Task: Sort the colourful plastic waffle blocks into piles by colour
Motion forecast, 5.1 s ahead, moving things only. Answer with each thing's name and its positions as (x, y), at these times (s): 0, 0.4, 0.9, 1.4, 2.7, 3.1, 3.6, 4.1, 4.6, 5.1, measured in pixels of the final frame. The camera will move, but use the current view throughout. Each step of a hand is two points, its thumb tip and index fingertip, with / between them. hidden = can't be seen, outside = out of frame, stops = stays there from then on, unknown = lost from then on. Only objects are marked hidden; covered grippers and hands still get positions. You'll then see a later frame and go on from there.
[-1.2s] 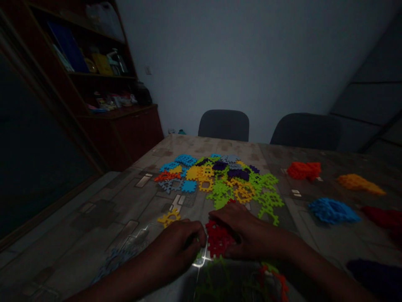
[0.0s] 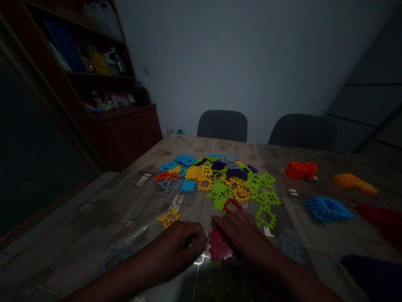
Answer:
stack of red waffle blocks: (220, 243) (219, 242) (222, 242) (241, 246) (274, 222) (303, 274) outside outside (295, 299) (310, 301)
red ring waffle block: (232, 206) (232, 206) (232, 206) (232, 206) (232, 209) (231, 208) (229, 229) (229, 240) (234, 242) (239, 237)
left hand: (198, 251)/(201, 255) (205, 255)/(206, 260) (203, 237)/(203, 243) (207, 210)/(214, 207) (224, 214)/(231, 208) (226, 215)/(237, 207) (229, 238)/(237, 218) (223, 253)/(235, 226) (231, 243)/(248, 239) (236, 242)/(246, 226)
right hand: (224, 264)/(210, 219) (226, 256)/(211, 219) (229, 256)/(213, 222) (249, 262)/(234, 236) (276, 234)/(266, 208) (316, 296)/(289, 260) outside/(294, 270) outside/(289, 271) outside/(280, 268) outside/(297, 277)

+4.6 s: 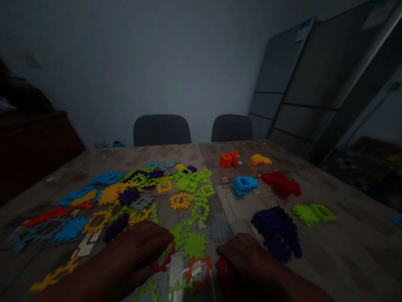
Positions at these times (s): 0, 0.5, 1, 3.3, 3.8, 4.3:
stack of red waffle blocks: (227, 274) (232, 271) (231, 283) (282, 176) stops
red ring waffle block: (163, 256) (172, 247) (194, 257) hidden (240, 195) (274, 178)
left hand: (157, 261)/(176, 245) (166, 255)/(176, 232) (190, 271)/(197, 230) unknown
right hand: (230, 285)/(214, 254) (234, 288)/(220, 257) (236, 281)/(225, 258) (287, 178)/(275, 162) (283, 181)/(268, 166) (291, 172)/(284, 166)

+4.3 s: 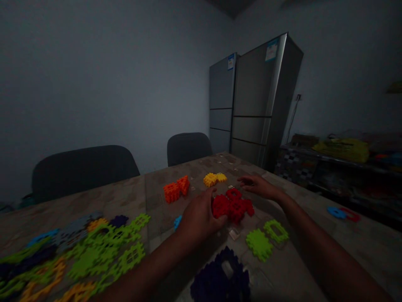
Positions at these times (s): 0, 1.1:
stack of red waffle blocks: (234, 196) (232, 206)
left hand: (221, 216)/(217, 190) (222, 215)/(230, 208)
right hand: (242, 188)/(236, 181) (243, 220)/(222, 195)

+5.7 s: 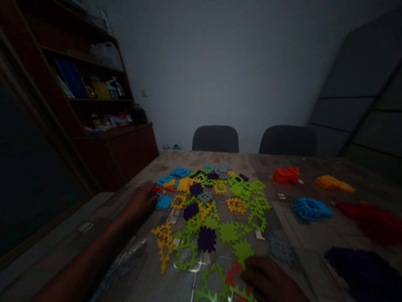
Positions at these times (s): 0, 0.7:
bunch of orange waffle blocks: (158, 189) (181, 216)
solid blue waffle block: (165, 201) (175, 231)
left hand: (158, 196)/(160, 188) (181, 215)/(185, 214)

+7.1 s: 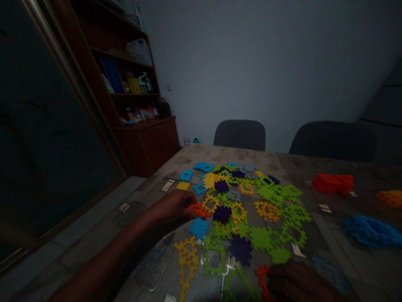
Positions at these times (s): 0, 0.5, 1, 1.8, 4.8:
bunch of orange waffle blocks: (199, 210) (202, 210) (201, 209) (200, 202) (274, 290)
orange ring waffle block: (265, 282) (265, 282) (265, 282) (268, 283) (270, 294)
left hand: (193, 214)/(193, 208) (195, 214)/(200, 206) (194, 213)/(203, 200) (199, 202)/(198, 193) (267, 280)/(284, 296)

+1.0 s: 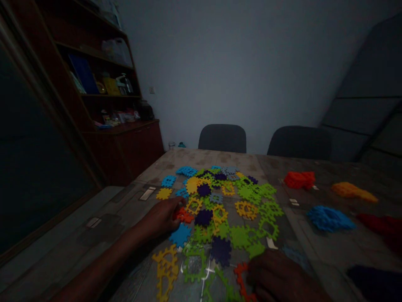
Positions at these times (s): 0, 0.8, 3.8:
bunch of orange waffle blocks: (183, 216) (182, 208) (250, 285)
orange ring waffle block: (246, 281) (246, 280) (250, 290)
left hand: (175, 220)/(185, 206) (181, 208)/(180, 199) (244, 277)/(259, 289)

